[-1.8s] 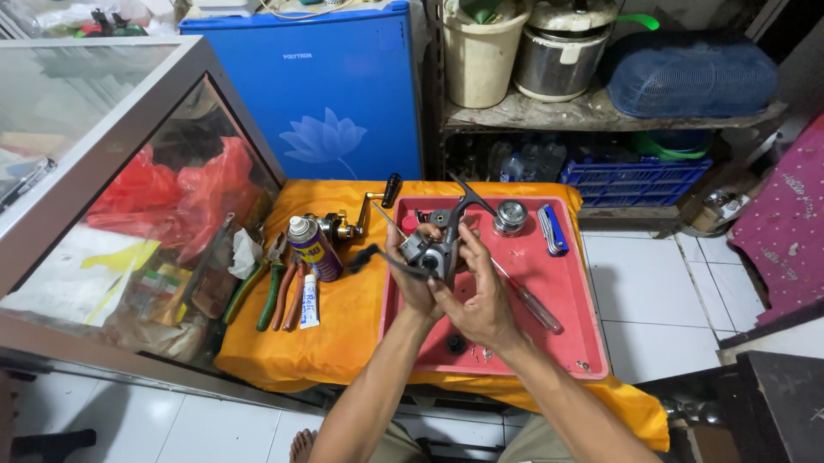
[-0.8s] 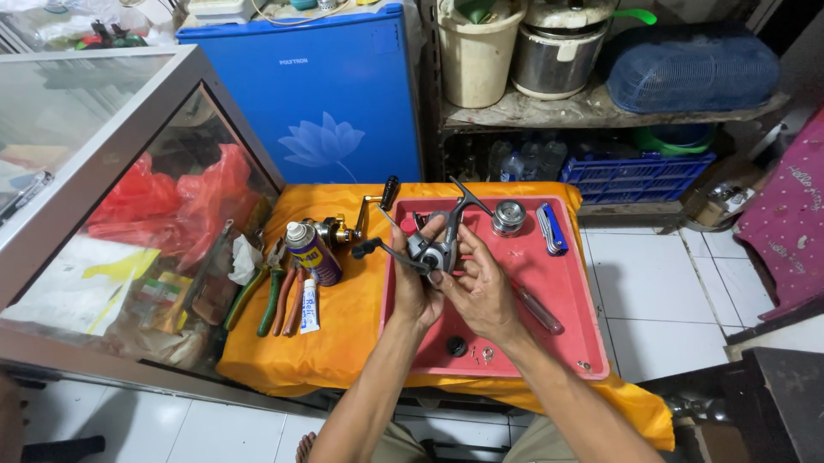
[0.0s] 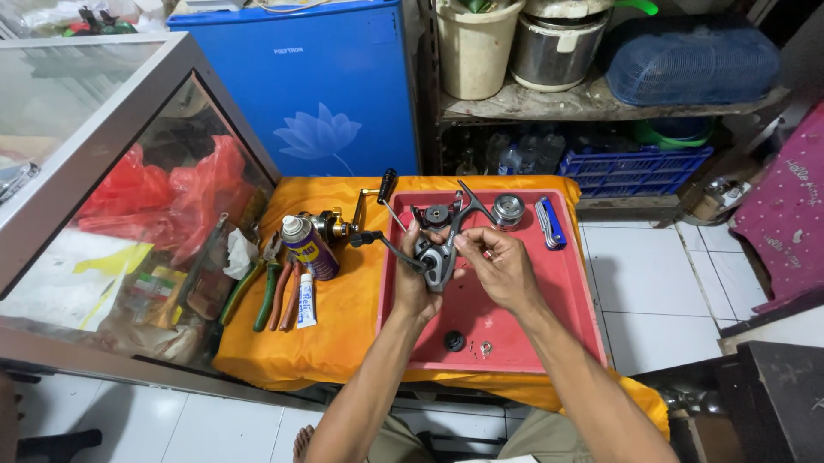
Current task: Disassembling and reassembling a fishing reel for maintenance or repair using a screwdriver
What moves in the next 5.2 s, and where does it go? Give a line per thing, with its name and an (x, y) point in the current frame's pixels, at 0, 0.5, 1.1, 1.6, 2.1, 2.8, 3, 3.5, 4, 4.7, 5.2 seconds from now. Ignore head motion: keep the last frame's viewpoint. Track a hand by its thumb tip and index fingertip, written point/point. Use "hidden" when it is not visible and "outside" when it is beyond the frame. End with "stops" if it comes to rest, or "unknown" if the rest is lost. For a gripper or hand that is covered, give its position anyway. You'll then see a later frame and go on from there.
grey spinning reel body with crank handle: (436, 260) (444, 259) (437, 264) (435, 268) (406, 250) (419, 247) (422, 247) (433, 255) (437, 254) (446, 264) (446, 267)
left hand: (412, 225)/(439, 240) (420, 224)/(443, 240) (400, 224)/(443, 235) (397, 236)/(441, 244) (368, 216)/(408, 227) (391, 210)/(426, 226) (394, 209)/(428, 228) (402, 210)/(442, 230) (411, 216)/(447, 232) (414, 223)/(454, 237) (413, 228)/(450, 240)
right hand: (449, 240)/(448, 245) (457, 245)/(458, 246) (459, 247)/(458, 248) (461, 252)/(459, 258) (479, 279)/(475, 276) (472, 264)/(464, 257) (469, 254)/(459, 247) (454, 251)/(445, 231) (466, 257)/(447, 226) (475, 276)/(469, 252) (474, 285)/(480, 243)

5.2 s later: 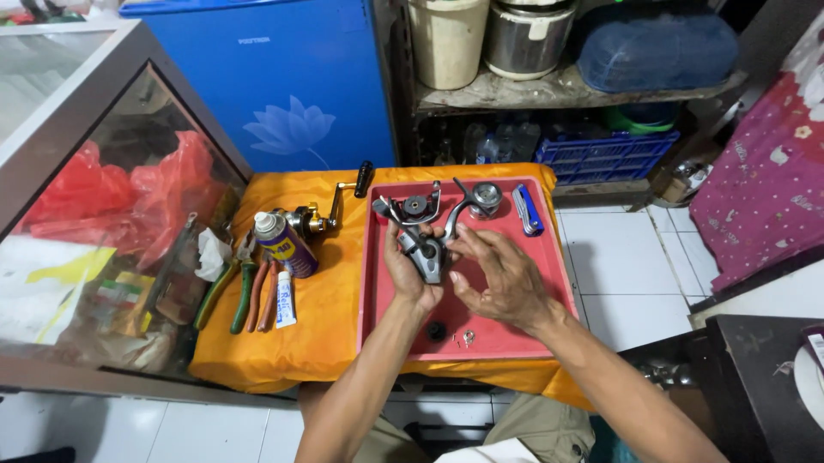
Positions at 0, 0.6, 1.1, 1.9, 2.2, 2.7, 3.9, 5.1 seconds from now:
grey spinning reel body with crank handle: (426, 256) (410, 245) (417, 237) (428, 240) (429, 238) (431, 236) (422, 254) (450, 259)
screwdriver with translucent red handle: (468, 242) (468, 242) (468, 242) (468, 242) (468, 242) (468, 242) (508, 231) (488, 229)
left hand: (391, 217)/(429, 228) (362, 227)/(405, 228) (372, 223)/(411, 216) (392, 234)/(428, 220) (392, 232)/(429, 218) (395, 229)/(435, 217) (388, 228)/(421, 232) (421, 225)/(461, 230)
right hand: (453, 272)/(458, 229) (451, 287)/(448, 276) (464, 248)/(458, 233) (444, 242)/(438, 235) (444, 245)/(438, 238) (442, 253)/(436, 239) (517, 257)/(509, 231) (479, 238)/(479, 194)

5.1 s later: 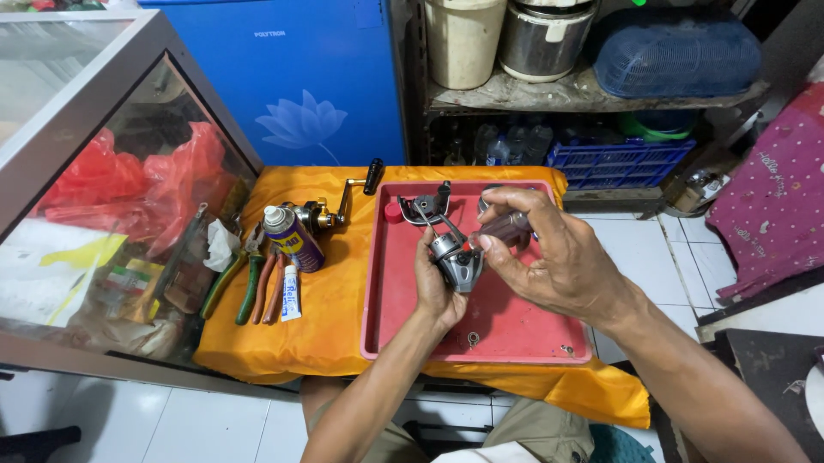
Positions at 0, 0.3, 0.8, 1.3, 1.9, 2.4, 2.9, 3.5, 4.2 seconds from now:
grey spinning reel body with crank handle: (457, 261) (456, 261) (461, 263) (465, 264) (472, 273) (462, 269) (456, 268) (457, 269) (431, 255)
screwdriver with translucent red handle: (497, 233) (494, 233) (478, 230) (476, 237) (484, 238) (467, 241) (466, 240) (466, 247) (476, 250)
left hand: (428, 226)/(468, 233) (428, 227)/(466, 234) (433, 228)/(473, 229) (436, 227)/(478, 225) (448, 218)/(480, 232) (437, 216)/(473, 231) (428, 213)/(468, 227) (431, 218)/(471, 220) (389, 225)/(430, 232)
right hand: (488, 242)/(490, 198) (485, 243)/(487, 197) (458, 245)/(465, 189) (484, 223)/(470, 183) (464, 243)/(463, 196) (466, 235)/(443, 198) (454, 244)/(448, 207) (451, 250)/(437, 214) (474, 258)/(461, 234)

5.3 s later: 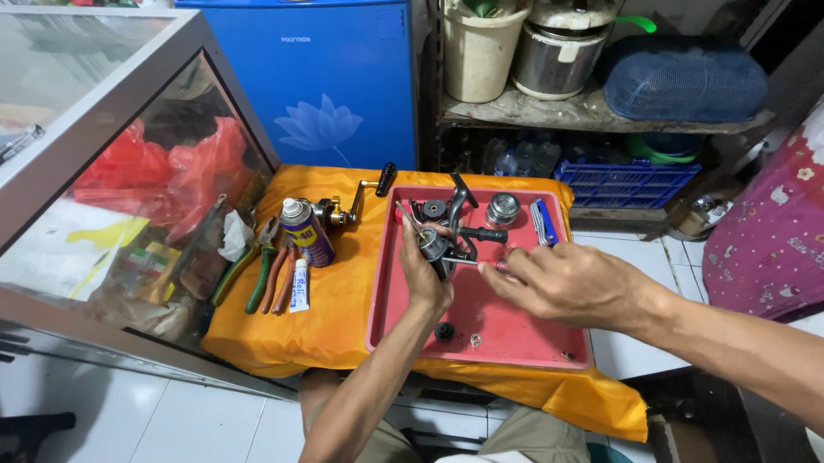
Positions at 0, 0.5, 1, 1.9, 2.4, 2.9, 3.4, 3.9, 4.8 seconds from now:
grey spinning reel body with crank handle: (440, 248) (433, 243) (417, 245) (419, 249) (419, 250) (422, 250) (425, 253) (428, 253) (435, 252)
screwdriver with translucent red handle: (497, 266) (488, 265) (489, 251) (481, 248) (481, 250) (483, 245) (481, 248) (481, 245) (513, 250)
left hand: (403, 221)/(441, 233) (397, 220)/(437, 227) (369, 220)/(410, 221) (373, 223)/(414, 227) (373, 223)/(416, 228) (375, 225)/(415, 229) (379, 225)/(420, 230) (385, 221)/(427, 230) (401, 220)/(441, 236)
right hand: (510, 280)/(492, 271) (501, 282)/(486, 265) (514, 262)/(506, 257) (501, 263)/(501, 255) (502, 263)/(509, 259) (506, 258)/(511, 254) (503, 258)/(512, 257) (518, 252)/(493, 255) (510, 266)/(469, 248)

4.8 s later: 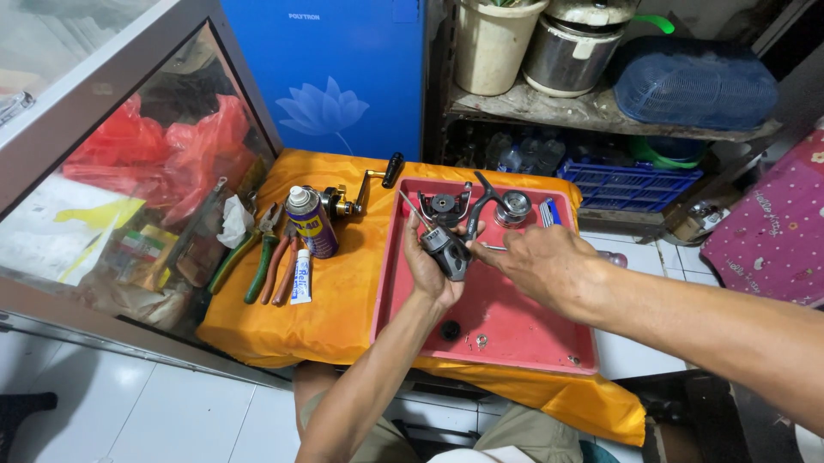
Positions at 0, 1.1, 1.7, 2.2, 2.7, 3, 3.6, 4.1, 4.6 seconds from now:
screwdriver with translucent red handle: (528, 252) (480, 230) (481, 232) (480, 234) (488, 235) stops
left hand: (413, 214)/(453, 233) (393, 218)/(435, 226) (394, 216)/(433, 224) (395, 215)/(436, 225) (397, 216)/(438, 225) (395, 217)/(436, 226) (400, 218)/(440, 229) (403, 214)/(447, 229) (403, 216)/(448, 227)
right hand: (525, 268)/(483, 247) (511, 238)/(501, 227) (503, 239)/(507, 230) (505, 224)/(499, 233) (508, 236)/(514, 236) (504, 240)/(515, 228) (502, 228)/(498, 226) (498, 228)/(512, 225) (495, 244)/(510, 222)

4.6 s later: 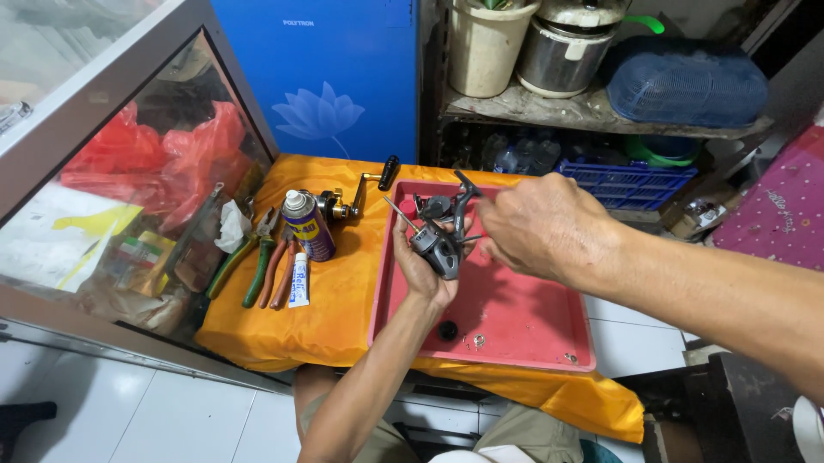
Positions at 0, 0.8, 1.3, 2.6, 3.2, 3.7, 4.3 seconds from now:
screwdriver with translucent red handle: (482, 237) (488, 233) (488, 240) hidden (494, 251) (477, 247) (483, 251)
left hand: (399, 217)/(443, 227) (396, 218)/(441, 228) (404, 218)/(449, 229) (404, 229)/(443, 242) (400, 208)/(435, 220) (407, 210)/(443, 223) (418, 209)/(455, 221)
right hand: (490, 243)/(504, 221) (515, 228)/(515, 224) (499, 246)/(510, 222) (527, 261)/(520, 260) (521, 265)/(520, 261) (506, 259)/(502, 252) (510, 267)/(504, 257)

